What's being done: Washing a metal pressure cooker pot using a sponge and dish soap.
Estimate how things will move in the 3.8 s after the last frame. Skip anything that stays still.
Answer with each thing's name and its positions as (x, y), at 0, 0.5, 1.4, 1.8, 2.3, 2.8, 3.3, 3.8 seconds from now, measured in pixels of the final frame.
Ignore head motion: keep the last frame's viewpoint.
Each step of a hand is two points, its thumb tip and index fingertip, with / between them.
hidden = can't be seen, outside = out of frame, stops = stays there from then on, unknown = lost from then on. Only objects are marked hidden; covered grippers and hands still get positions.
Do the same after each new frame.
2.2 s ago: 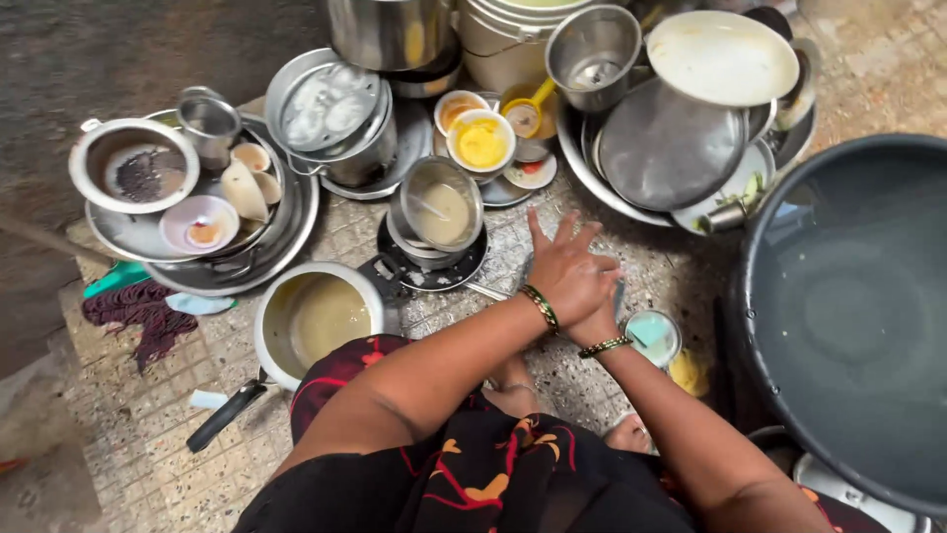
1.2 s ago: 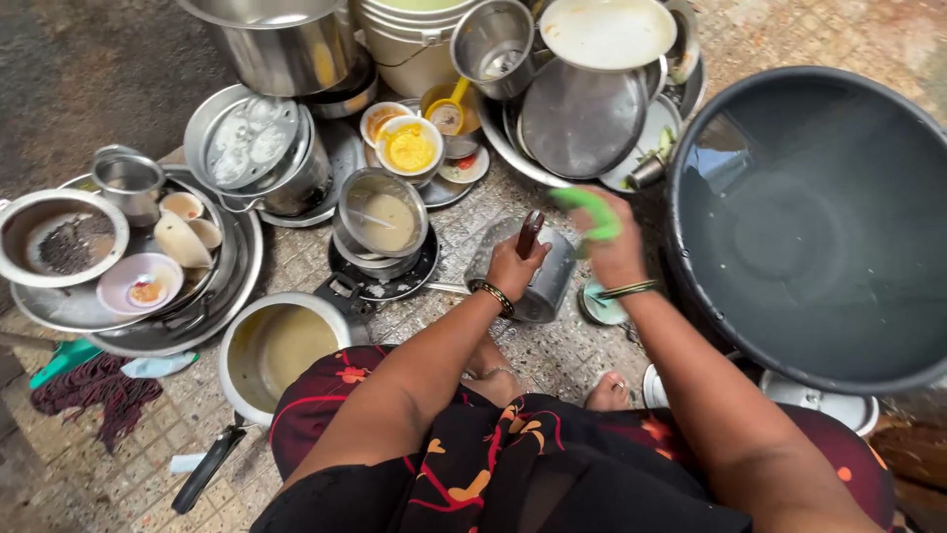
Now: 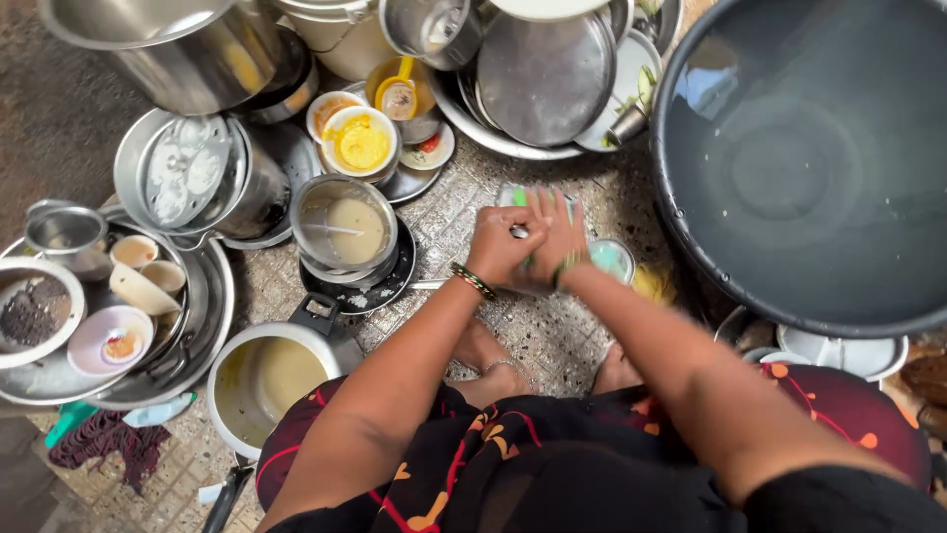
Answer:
metal pressure cooker pot with brown handle: (524, 243) (534, 244) (524, 253) (530, 239) (540, 193) (537, 175) (533, 184) (535, 215)
green scrub sponge: (530, 204) (515, 206) (555, 225) (547, 198) (559, 205) (555, 212) (551, 180) (551, 173)
left hand: (548, 224)/(532, 232) (537, 232)/(517, 247) (481, 291)/(483, 262) (520, 272)/(512, 252) (551, 183)/(536, 208) (546, 155)/(531, 188) (545, 172)/(528, 202) (549, 193)/(524, 220)
right hand: (517, 271)/(527, 199) (508, 271)/(504, 198) (534, 240)/(548, 209) (540, 200)/(534, 188) (540, 228)/(542, 203) (541, 237)/(545, 201) (544, 195)/(544, 170) (545, 179)/(536, 172)

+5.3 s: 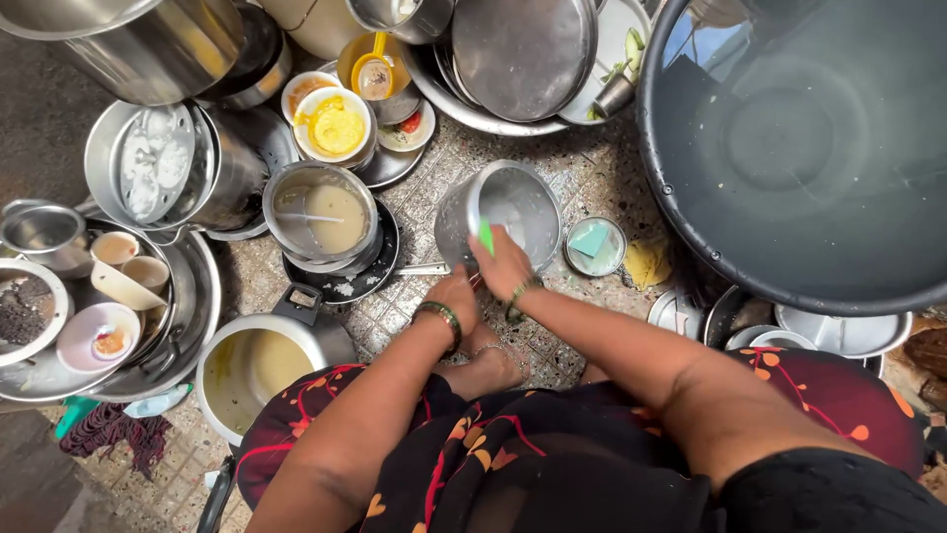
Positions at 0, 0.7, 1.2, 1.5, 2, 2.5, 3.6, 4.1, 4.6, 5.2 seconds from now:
metal pressure cooker pot with brown handle: (500, 219) (521, 224) (538, 196) (564, 204) (572, 210) (579, 254) (553, 213) (555, 216) (549, 277) (550, 226)
green scrub sponge: (485, 237) (620, 194) (556, 295) (516, 303) (560, 320) stops
small round dish soap tub: (595, 246) (595, 246) (545, 280) (471, 268) (482, 282) stops
left hand: (464, 292)/(457, 270) (473, 294)/(464, 270) (489, 278)/(487, 258) (513, 288)/(505, 271) (536, 282)/(530, 274) (571, 261)/(564, 269) (511, 191)/(516, 181) (507, 211)/(517, 186) (492, 274)/(498, 236) (485, 246)/(486, 241)
right hand: (484, 244)/(492, 234) (621, 213)/(615, 190) (559, 286)/(580, 258) (519, 292)/(516, 273) (593, 298)/(569, 299) (676, 203)/(664, 214) (710, 166)/(716, 162) (532, 257)/(549, 185) (695, 167)/(716, 153) (622, 151)/(625, 156)

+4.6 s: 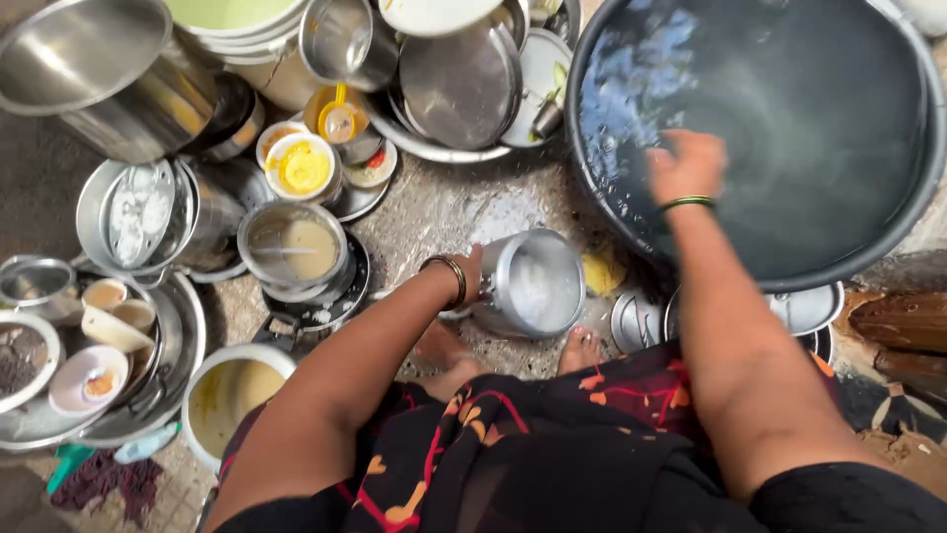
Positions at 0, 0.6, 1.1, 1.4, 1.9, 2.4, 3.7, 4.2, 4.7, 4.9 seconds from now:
metal pressure cooker pot with brown handle: (528, 283) (520, 231) (508, 244) (495, 234) (502, 222) (546, 256) (568, 150) (684, 63) (748, 59) (737, 103)
left hand: (473, 285)/(476, 249) (461, 256)/(461, 252) (450, 272)/(450, 244) (441, 271)/(439, 222) (448, 267)/(443, 220) (460, 286)/(468, 256) (491, 220)/(472, 221) (594, 87)/(601, 77) (654, 84)/(673, 62) (635, 119)/(653, 98)
right hand: (647, 162)/(664, 147) (578, 156)/(582, 160) (517, 229)/(493, 206) (658, 146)/(657, 134) (526, 277)/(524, 252) (568, 139)/(567, 133) (821, 170)/(804, 157) (694, 159)/(705, 126) (700, 137)/(705, 118) (701, 143)/(710, 133)

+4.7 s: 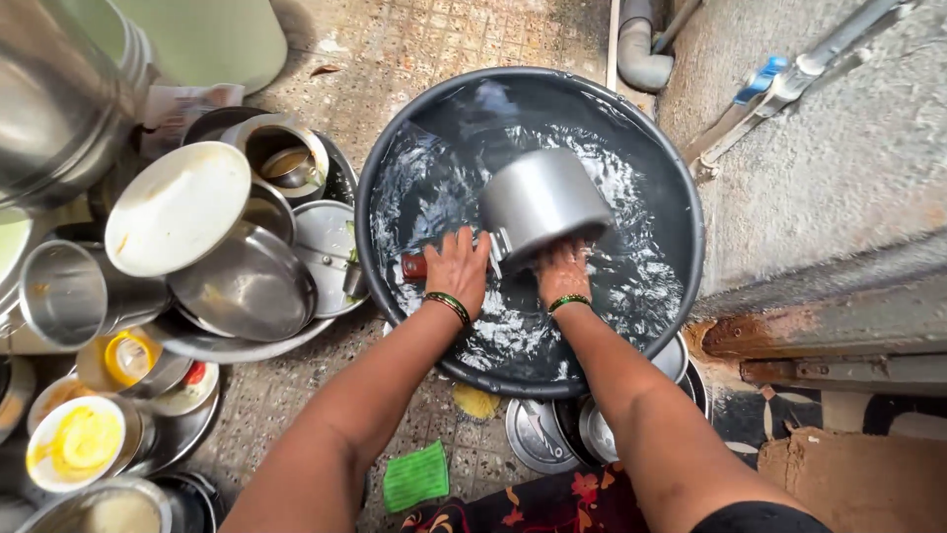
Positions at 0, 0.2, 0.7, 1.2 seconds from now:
metal pressure cooker pot with brown handle: (545, 207) (555, 230) (541, 248) (551, 251)
left hand: (472, 267)/(480, 242) (473, 280)/(482, 256) (485, 288)/(486, 287) (482, 292)/(487, 285)
right hand: (539, 268)/(536, 248) (544, 264)/(548, 250) (535, 288)/(539, 290) (529, 244)/(521, 249)

